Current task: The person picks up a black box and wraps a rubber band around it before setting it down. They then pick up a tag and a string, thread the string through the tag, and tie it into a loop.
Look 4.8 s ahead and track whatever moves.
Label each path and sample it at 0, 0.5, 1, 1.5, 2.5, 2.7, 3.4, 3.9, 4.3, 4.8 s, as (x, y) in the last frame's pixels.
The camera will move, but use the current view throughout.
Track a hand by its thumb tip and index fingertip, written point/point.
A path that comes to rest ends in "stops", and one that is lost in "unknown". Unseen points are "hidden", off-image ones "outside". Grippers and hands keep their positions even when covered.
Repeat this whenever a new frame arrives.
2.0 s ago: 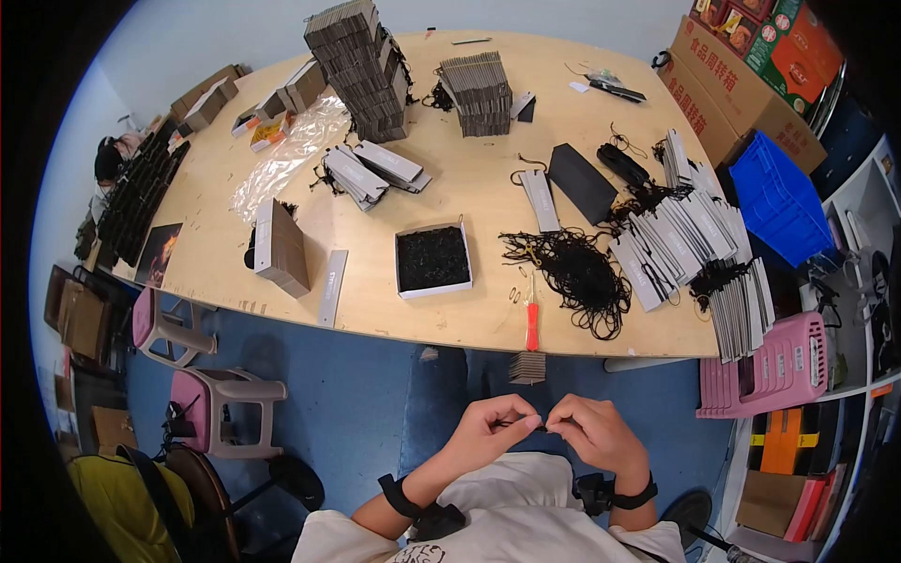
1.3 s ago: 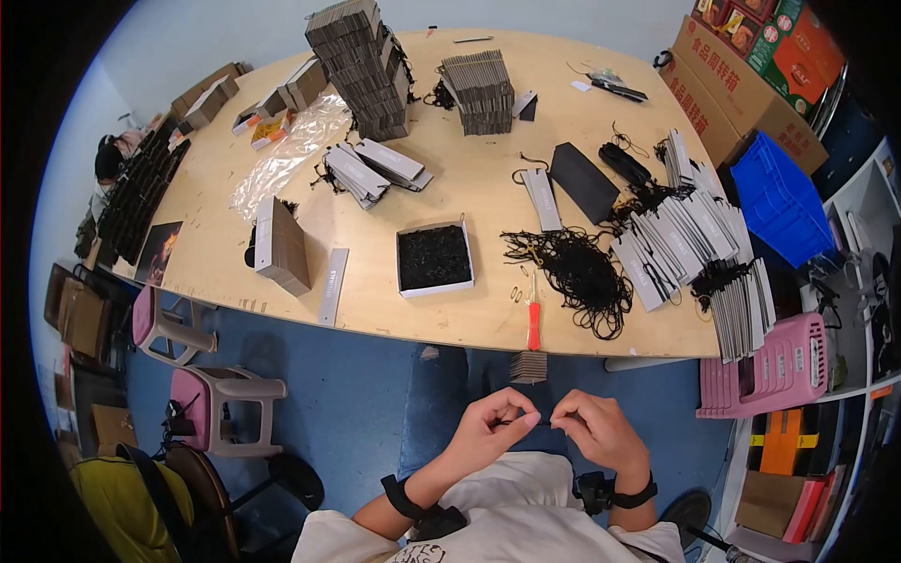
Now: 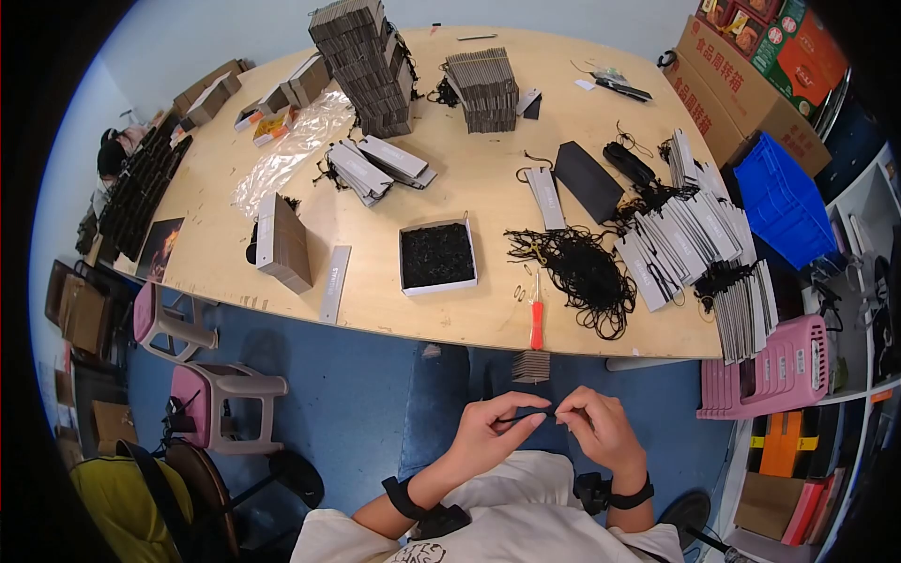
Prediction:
black string: (549, 414) (552, 421) (554, 413) (555, 416) (548, 427) (547, 432) (545, 430) (550, 428) stops
left hand: (538, 418)/(544, 401) (542, 421)/(546, 406) (540, 419)/(542, 409) (543, 422)/(545, 411) (537, 426)/(535, 424) (533, 431)/(530, 429) (534, 426)/(532, 429) (537, 429)/(539, 428) stops
right hand: (561, 415)/(564, 410) (564, 416)/(568, 411) (567, 420)/(568, 409) (565, 419)/(566, 413) (554, 430)/(559, 424) (557, 435)/(561, 429) (545, 439)/(546, 422) (555, 433)/(555, 423) (564, 430)/(561, 426) (565, 432)/(562, 419)

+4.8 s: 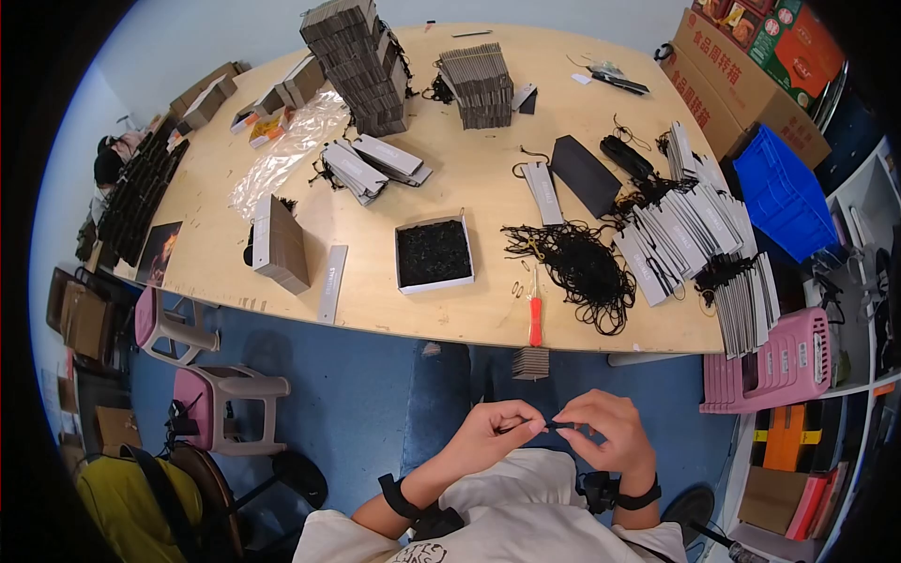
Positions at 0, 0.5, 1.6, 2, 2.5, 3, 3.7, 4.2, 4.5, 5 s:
black string: (555, 426) (550, 421) (549, 439) (555, 417) (573, 386) (564, 383) (554, 399) (554, 399) (553, 399) (562, 400)
gray paper tag: hidden hidden hidden hidden (538, 381) (537, 379) (543, 382) (540, 386) (538, 380) (544, 404)
left hand: (540, 425)/(544, 429) (540, 420)/(544, 424) (540, 434)/(535, 438) (518, 419)/(531, 412) (523, 389)/(523, 378) (523, 381)/(516, 373) (518, 387)/(530, 378) (525, 388)/(526, 378) (527, 387)/(528, 380) (536, 411)/(536, 404)
right hand: (564, 429)/(561, 417) (564, 422)/(564, 419) (556, 440)/(559, 438) (582, 424)/(587, 423) (611, 395)/(618, 394) (595, 389)/(597, 389) (559, 408)/(558, 408) (559, 406)/(557, 406) (558, 405)/(556, 406) (575, 401)/(569, 398)

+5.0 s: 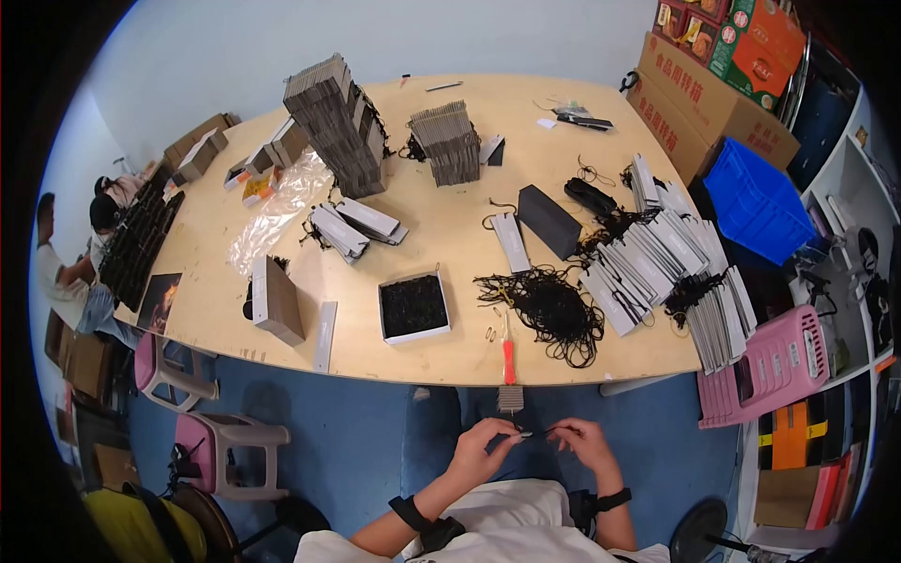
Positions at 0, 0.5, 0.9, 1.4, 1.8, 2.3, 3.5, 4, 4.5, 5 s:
black string: (542, 431) (516, 440) (518, 444) (518, 444) (527, 441) (526, 449) (485, 437) (495, 427) (494, 177) (478, 205)
gray paper tag: (522, 435) (512, 447) (514, 451) (517, 451) (520, 454) (524, 458) (518, 465) (541, 448) (523, 221) (507, 241)
left hand: (515, 441)/(515, 435) (506, 451)/(509, 444) (509, 458)/(511, 449) (512, 460)/(514, 453) (514, 464)/(518, 459) (517, 459)/(517, 444) (423, 395)/(424, 396) (419, 413)/(428, 406) (410, 420)/(411, 408) (422, 433)/(426, 422)
right hand: (557, 431)/(551, 429) (523, 440)/(525, 435) (523, 442)/(525, 437) (522, 445)/(524, 440) (525, 443)/(525, 436) (529, 444)/(530, 441) (522, 468)/(508, 451) (552, 446)/(540, 444) (536, 246)/(528, 233) (522, 252)/(524, 242)

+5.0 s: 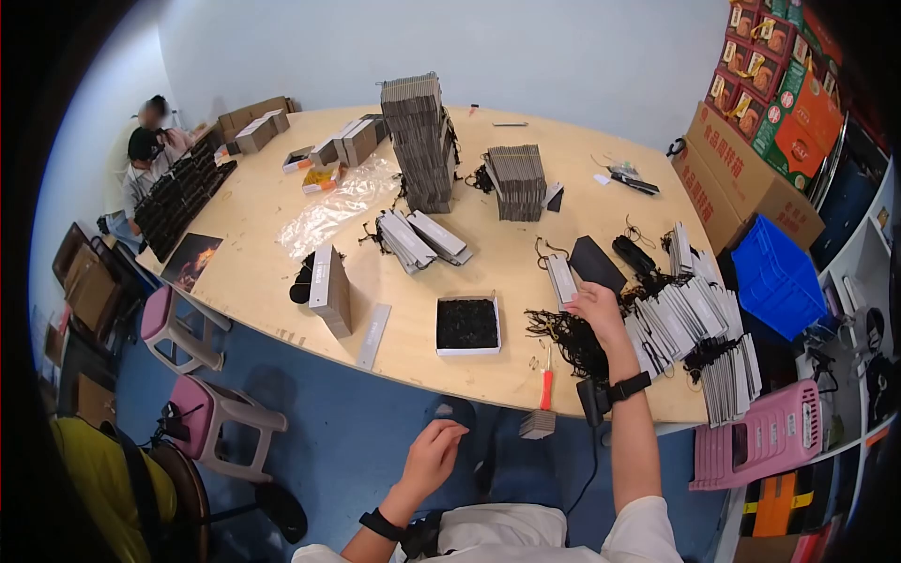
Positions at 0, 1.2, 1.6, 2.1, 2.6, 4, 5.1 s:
black string: hidden (585, 375) (585, 370) (652, 315) (656, 452) (546, 429) (544, 437)
left hand: (457, 441)/(464, 431) (503, 424)/(512, 400) (499, 424)/(512, 402) (499, 424)/(513, 401) (527, 398)/(530, 370) (535, 425)/(534, 422) (540, 440)/(537, 433)
right hand: (573, 294)/(574, 286) (587, 384)/(588, 378) (585, 368)/(590, 367) (713, 314)/(710, 309) (701, 429)/(706, 431) (555, 436)/(561, 420) (549, 439)/(551, 437)

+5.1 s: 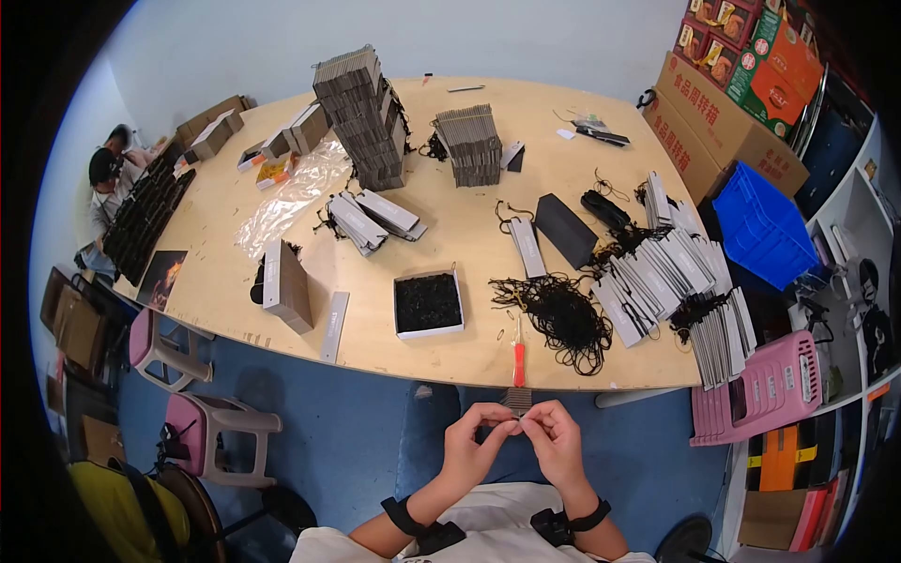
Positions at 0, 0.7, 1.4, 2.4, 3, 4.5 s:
black string: (518, 419) (515, 430) (570, 420) (508, 446) (521, 450) (522, 462)
left hand: (513, 424)/(509, 416) (511, 430)/(510, 431) (484, 417)/(480, 418) (501, 433)/(504, 436) (515, 448)/(515, 439) (518, 464)/(513, 444)
right hand: (524, 421)/(526, 418) (519, 437)/(520, 434) (581, 417)/(573, 417) (524, 447)/(524, 436) (525, 451)/(529, 446) (528, 467)/(523, 457)

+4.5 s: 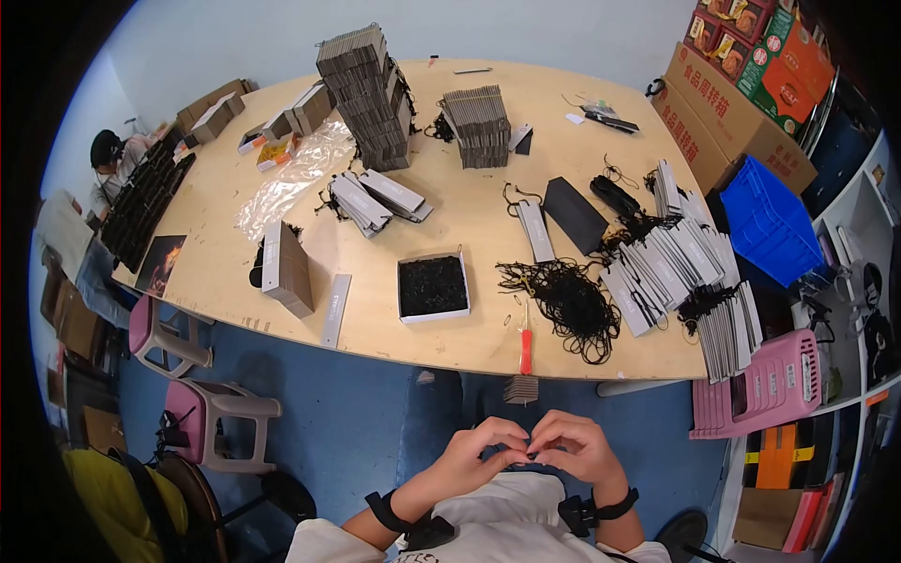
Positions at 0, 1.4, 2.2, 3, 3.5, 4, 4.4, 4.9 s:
black string: (529, 453) (529, 448) (529, 444) (522, 459) (531, 455) (530, 454) (526, 458) (516, 472)
left hand: (525, 456)/(520, 435) (522, 457)/(526, 428) (522, 453)/(528, 423) (523, 457)/(531, 423) (524, 460)/(533, 428) (524, 458)/(531, 430) (522, 458)/(529, 428) (526, 464)/(538, 433)
right hand: (535, 459)/(530, 449) (533, 447)/(527, 444) (533, 440)/(531, 439) (537, 450)/(531, 441) (541, 451)/(534, 445) (539, 448)/(534, 444) (540, 448)/(531, 442) (538, 458)/(531, 450)

